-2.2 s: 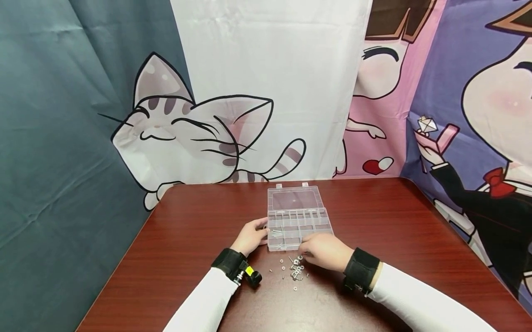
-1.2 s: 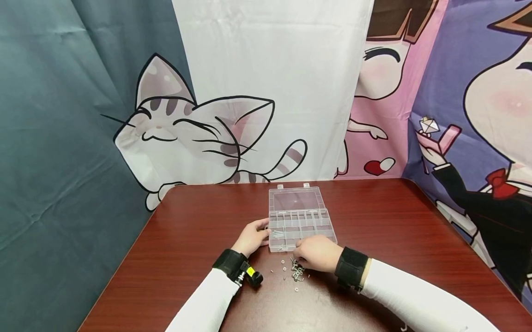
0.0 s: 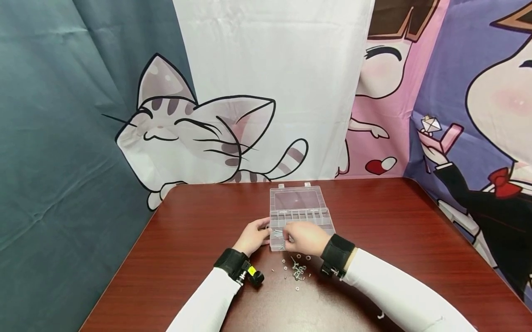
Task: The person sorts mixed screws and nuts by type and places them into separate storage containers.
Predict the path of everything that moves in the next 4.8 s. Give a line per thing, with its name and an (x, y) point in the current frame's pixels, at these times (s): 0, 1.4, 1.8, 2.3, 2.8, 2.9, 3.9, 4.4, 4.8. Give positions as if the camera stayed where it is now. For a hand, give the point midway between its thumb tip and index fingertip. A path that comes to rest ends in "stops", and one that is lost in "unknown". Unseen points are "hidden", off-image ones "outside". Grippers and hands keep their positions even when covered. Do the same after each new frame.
long silver screw: (293, 261) (293, 261) (293, 261) (293, 261) (293, 261) (293, 261) (291, 257) (286, 246) (277, 236)
right hand: (282, 243) (273, 242) (278, 245) (293, 255) (288, 258) (289, 258) (290, 258) (285, 251) (275, 240)

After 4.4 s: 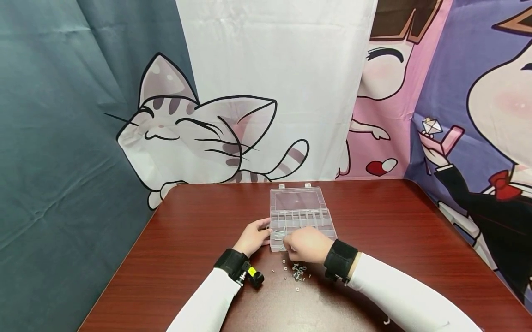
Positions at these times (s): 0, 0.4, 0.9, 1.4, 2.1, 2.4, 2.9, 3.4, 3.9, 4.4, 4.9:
long silver screw: (287, 246) (278, 236) (277, 235) (277, 235) hidden hidden hidden hidden hidden hidden hidden
flat silver washer: (308, 258) (308, 258) (308, 258) (308, 258) (308, 258) (308, 258) (306, 257) (307, 257) (303, 231) (295, 224) (296, 225)
right hand: (286, 252) (276, 240) (274, 240) (273, 241) (293, 252) (302, 257) (305, 257) (307, 258) (294, 236) (289, 229) (291, 230)

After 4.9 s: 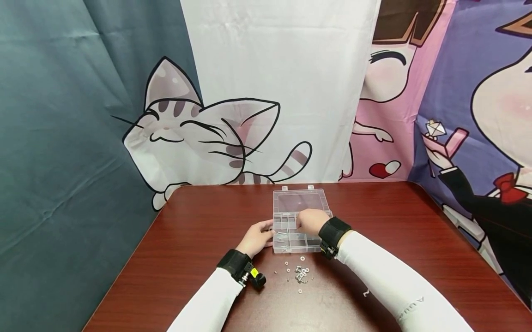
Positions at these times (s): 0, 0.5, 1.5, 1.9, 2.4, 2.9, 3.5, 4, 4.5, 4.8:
flat silver washer: (302, 258) (302, 258) (302, 258) (302, 258) (302, 258) (302, 258) (302, 258) (303, 258) (303, 235) (299, 225)
right hand: (294, 232) (290, 229) (309, 248) (304, 254) (299, 260) (298, 261) (300, 259) (302, 261) (293, 239) (291, 229)

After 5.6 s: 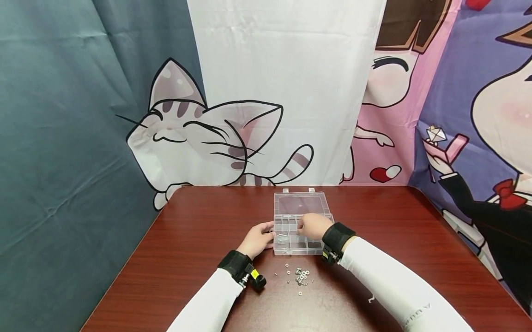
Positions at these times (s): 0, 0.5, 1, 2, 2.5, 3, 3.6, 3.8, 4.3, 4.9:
silver hex nut: (308, 272) (308, 272) (308, 272) (308, 272) (307, 272) (306, 264) (300, 240) (300, 241) (300, 244) hidden
right hand: (295, 233) (293, 232) (305, 250) (306, 273) (306, 273) (303, 264) (293, 244) stops

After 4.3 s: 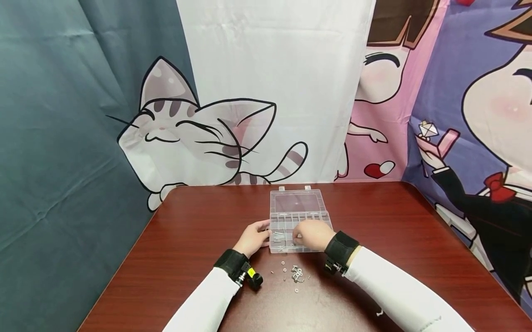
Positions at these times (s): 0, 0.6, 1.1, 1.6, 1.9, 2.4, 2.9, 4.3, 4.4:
silver hex nut: hidden (299, 270) (299, 270) (299, 270) (296, 271) (295, 269) (295, 269) (297, 236) (296, 237)
right hand: (288, 242) (291, 244) (298, 257) (295, 274) (294, 275) (293, 273) (293, 275) (290, 240) (289, 240)

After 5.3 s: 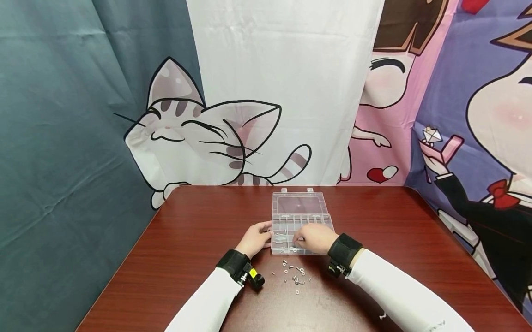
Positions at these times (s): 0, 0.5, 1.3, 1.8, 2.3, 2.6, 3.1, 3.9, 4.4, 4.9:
silver hex nut: (302, 269) (302, 269) (302, 269) (302, 269) (300, 267) (299, 267) (300, 268) (298, 242) stops
right hand: (289, 244) (290, 242) (303, 261) (300, 271) (298, 269) (298, 270) (299, 269) (292, 243) stops

